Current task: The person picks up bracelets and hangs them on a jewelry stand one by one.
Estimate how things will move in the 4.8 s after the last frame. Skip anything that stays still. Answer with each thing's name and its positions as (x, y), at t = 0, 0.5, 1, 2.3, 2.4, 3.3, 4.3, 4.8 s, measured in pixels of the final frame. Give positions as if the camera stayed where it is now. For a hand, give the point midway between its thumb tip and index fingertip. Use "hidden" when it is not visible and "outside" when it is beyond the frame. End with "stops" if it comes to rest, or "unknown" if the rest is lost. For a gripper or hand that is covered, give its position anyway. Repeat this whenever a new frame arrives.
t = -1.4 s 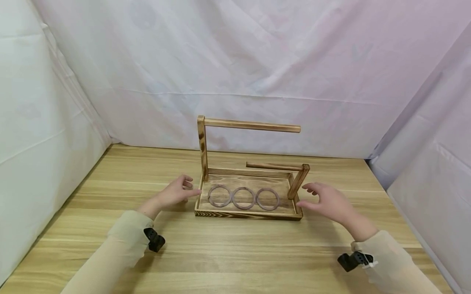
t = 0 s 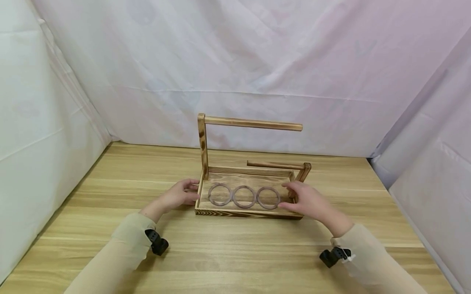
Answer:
right hand: (282, 197) (271, 198) (263, 198) (260, 199) (260, 200) (262, 197) (266, 195) (268, 193)

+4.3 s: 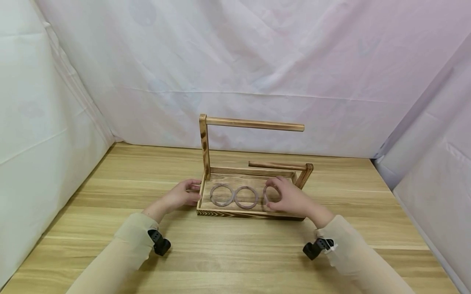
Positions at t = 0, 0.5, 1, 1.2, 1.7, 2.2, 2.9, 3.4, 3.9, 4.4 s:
translucent lavender bangle: (272, 195) (275, 195) (277, 193) (279, 193) (279, 192) (279, 188) (283, 182) (285, 175) (293, 166) (299, 161)
right hand: (267, 196) (269, 194) (271, 193) (273, 193) (274, 192) (277, 186) (281, 178) (284, 171) (292, 159) (299, 153)

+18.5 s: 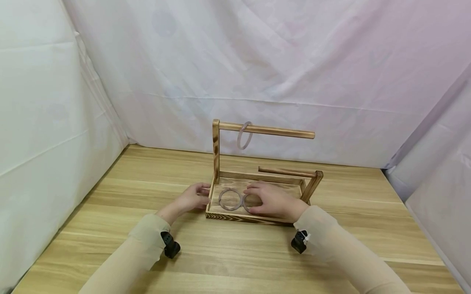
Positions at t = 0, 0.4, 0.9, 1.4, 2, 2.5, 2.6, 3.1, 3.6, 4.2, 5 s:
translucent lavender bangle: (254, 203) (254, 202) (253, 202) (253, 202) (253, 201) (253, 200) (254, 200) (253, 198) (252, 197) (254, 195) (258, 193)

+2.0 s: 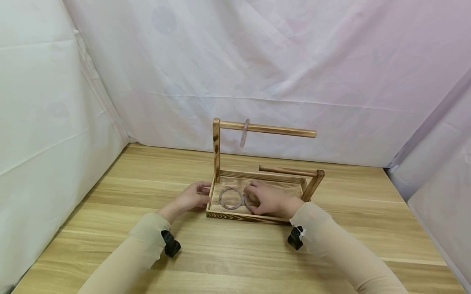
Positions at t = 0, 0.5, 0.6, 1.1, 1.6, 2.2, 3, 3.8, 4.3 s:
translucent lavender bangle: (254, 200) (254, 199) (254, 199) (253, 198) (253, 196) (255, 195) (259, 193) (267, 179) (283, 167)
right hand: (247, 203) (249, 200) (248, 200) (247, 200) (246, 199) (247, 196) (252, 196) (263, 180) (280, 167)

